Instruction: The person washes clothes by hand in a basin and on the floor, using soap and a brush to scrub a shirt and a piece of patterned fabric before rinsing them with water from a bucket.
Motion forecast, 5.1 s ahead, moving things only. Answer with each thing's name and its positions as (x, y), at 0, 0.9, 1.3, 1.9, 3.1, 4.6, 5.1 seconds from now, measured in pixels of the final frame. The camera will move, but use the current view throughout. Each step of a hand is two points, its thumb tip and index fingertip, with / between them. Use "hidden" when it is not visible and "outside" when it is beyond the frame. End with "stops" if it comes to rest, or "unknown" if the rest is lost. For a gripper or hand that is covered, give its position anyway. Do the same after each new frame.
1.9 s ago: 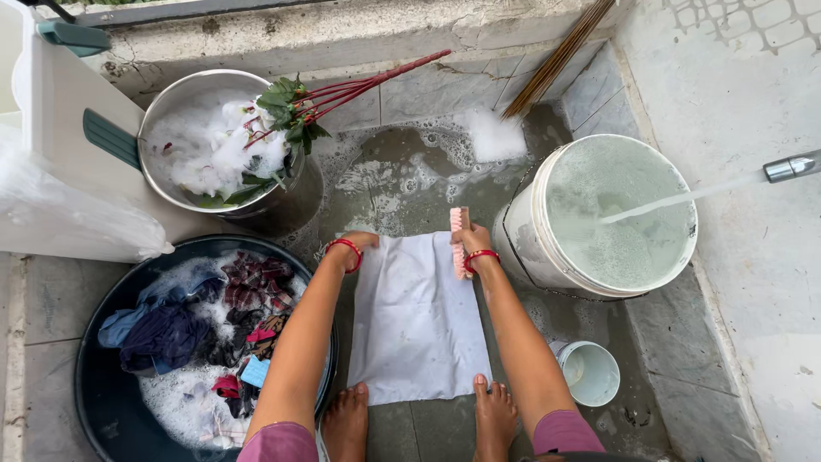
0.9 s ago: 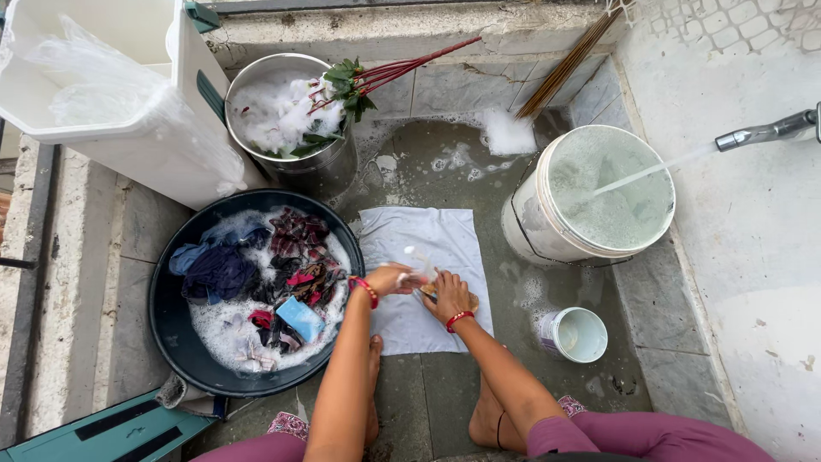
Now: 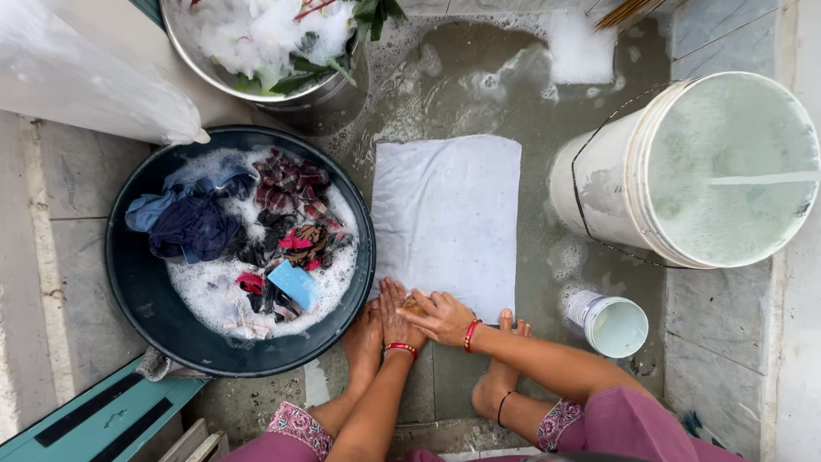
white cloth: (446, 225) (448, 204) (446, 210) (445, 214) (454, 193) (439, 239) (436, 236)
wooden scrub brush: (418, 307) (397, 239) (389, 136) (423, 259) (506, 183) (399, 263) (432, 246)
left hand: (427, 306)/(404, 276) (430, 310)/(403, 282) (432, 316)/(403, 287) (430, 311)/(407, 280) (435, 306)/(413, 274) (450, 347)/(433, 345) (449, 346)/(437, 341)
right hand: (420, 273)/(401, 250) (396, 238)/(391, 219) (379, 143)/(382, 121) (421, 261)/(427, 239) (491, 200)/(495, 181) (398, 271)/(383, 262) (432, 257)/(414, 251)

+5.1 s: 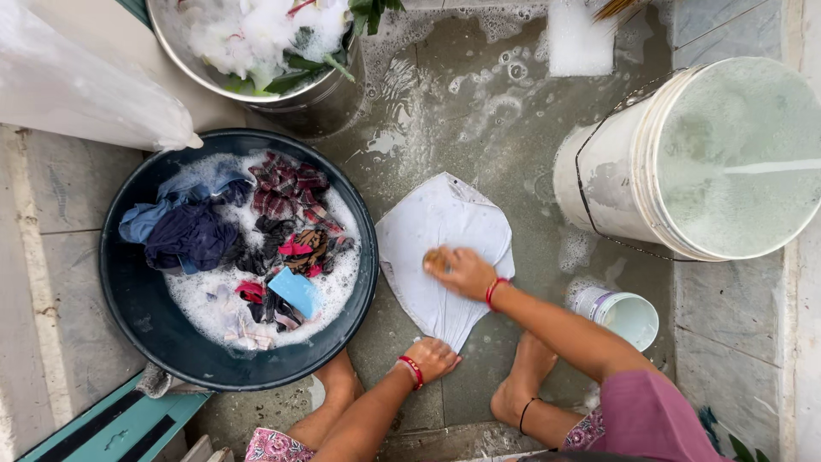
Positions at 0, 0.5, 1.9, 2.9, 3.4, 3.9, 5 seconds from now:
white cloth: (444, 246) (453, 246) (465, 253) (466, 233) (457, 217) (450, 242) (450, 254)
wooden scrub brush: (439, 262) (402, 267) (554, 298) stops
left hand: (458, 360)/(445, 356) (458, 361)/(446, 359) (477, 288)/(471, 252) (496, 236)/(490, 200) (490, 247)/(478, 210) (462, 324)/(446, 289) (463, 332)/(444, 297)
right hand: (440, 269)/(423, 262) (405, 280)/(392, 269) (717, 206)/(705, 210) (567, 203)/(538, 210) (673, 182)/(640, 183) (446, 203)/(460, 176) (439, 182)/(455, 148)

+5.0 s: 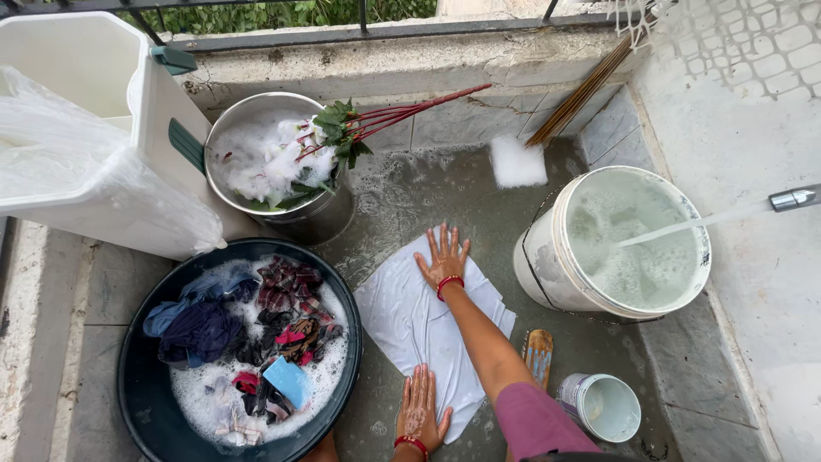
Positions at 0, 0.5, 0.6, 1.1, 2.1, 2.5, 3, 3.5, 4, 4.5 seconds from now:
white cloth: (430, 327) (448, 388) (435, 370) (444, 348) (426, 369) (433, 371) (456, 370) (660, 261) (661, 269) (640, 267)
left hand: (449, 406)/(428, 371) (445, 397)/(426, 371) (434, 374)/(433, 358) (428, 342)/(449, 329) (421, 345)/(439, 326) (403, 349)/(441, 335) (435, 345)/(463, 333) (413, 339)/(434, 324) (346, 339)/(361, 321) (280, 356)/(272, 337)
right hand: (414, 263)/(426, 233) (442, 359)/(439, 357) (447, 362)/(448, 359) (436, 345)/(439, 324) (429, 363)/(427, 340) (418, 387)/(411, 374) (485, 340)/(474, 366) (678, 268)/(663, 245) (585, 275)/(594, 267) (633, 233)/(623, 241)

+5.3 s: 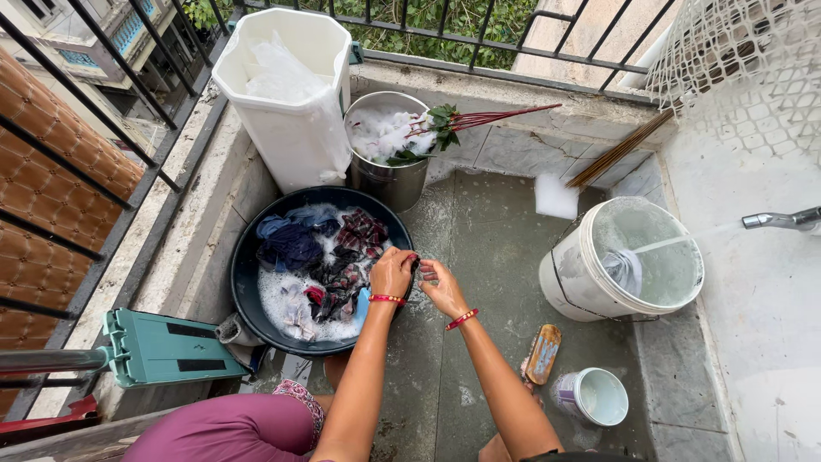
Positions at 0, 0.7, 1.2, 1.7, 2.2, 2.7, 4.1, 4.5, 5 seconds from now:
blue soap bar: (363, 305) (379, 319) (382, 307) (473, 288) (557, 336) (565, 372) stops
red and black patterned fabric: (408, 263) (453, 279) (502, 279) (482, 303) (473, 297) (464, 298) (447, 242) (361, 235) (341, 239)
left hand: (410, 256)/(411, 254) (390, 306)/(367, 304) (383, 304)/(371, 291) (453, 303)/(451, 282) (460, 298)/(454, 285) (442, 300)/(437, 287) (414, 266)/(418, 254) (350, 244)/(370, 230) (327, 239)/(344, 232)
right hand: (418, 281)/(420, 264) (532, 246)/(522, 242) (639, 254)/(634, 238) (518, 288)/(508, 281) (542, 337)/(569, 328) (528, 345)/(543, 327) (484, 229)/(486, 204) (410, 195)/(390, 185) (337, 237)/(348, 234)

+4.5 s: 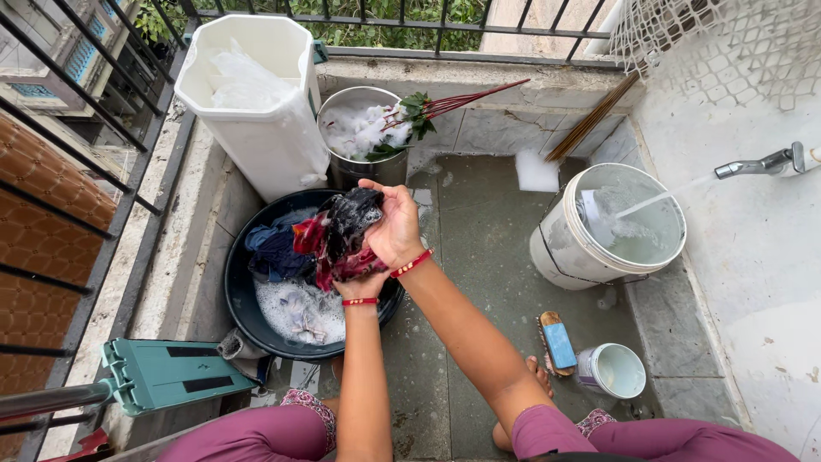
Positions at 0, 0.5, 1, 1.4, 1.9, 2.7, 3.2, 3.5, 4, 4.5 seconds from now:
red and black patterned fabric: (341, 236) (323, 243) (334, 256) (418, 236) (495, 241) (490, 276) (501, 236) (500, 212) (496, 200) (523, 251)
left hand: (332, 247)/(351, 230) (309, 245)/(325, 236) (326, 254)/(341, 251) (398, 235)/(403, 227) (462, 250)/(457, 247) (520, 226)/(517, 223) (479, 219)/(466, 202) (416, 181)/(422, 175) (409, 147)/(414, 139) (496, 212)/(513, 173)
right hand: (385, 190)/(364, 183) (318, 241)/(329, 237) (330, 253)/(338, 254) (428, 218)/(422, 223) (517, 219)/(512, 222) (512, 247)/(517, 229) (564, 231)/(559, 219) (597, 229)/(603, 218) (597, 243)/(602, 235) (562, 244)/(564, 235)

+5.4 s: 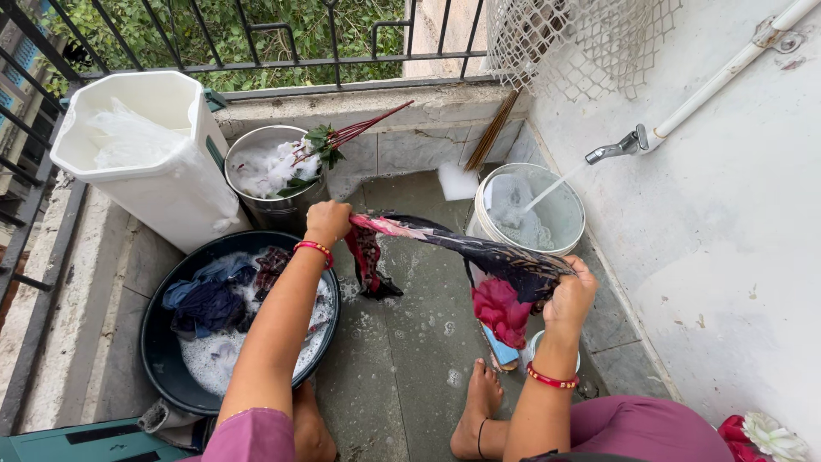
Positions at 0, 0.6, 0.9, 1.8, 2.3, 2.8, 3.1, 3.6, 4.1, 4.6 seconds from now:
blue soap bar: (502, 345) (502, 345) (502, 345) (502, 345) (488, 337) (413, 336) (377, 336) (123, 301) (50, 347) (34, 368)
red and black patterned fabric: (472, 254) (436, 264) (371, 281) (394, 292) (394, 298) (382, 298) stops
left hand: (348, 218)/(350, 213) (373, 181)/(365, 157) (374, 280)/(368, 264) (380, 375)/(384, 364) (402, 401)/(406, 388) (396, 344)/(401, 351) (389, 325)/(387, 323) (159, 316)/(103, 305) (100, 349)/(24, 344) (272, 292)/(276, 271)
right hand: (556, 272)/(554, 259) (455, 354)/(447, 344) (404, 345)/(404, 339) (481, 308)/(491, 305) (486, 342)/(494, 324) (421, 308)/(409, 317) (390, 305)/(386, 315) (411, 295)/(404, 298) (419, 299)/(416, 298) (485, 342)/(512, 326)

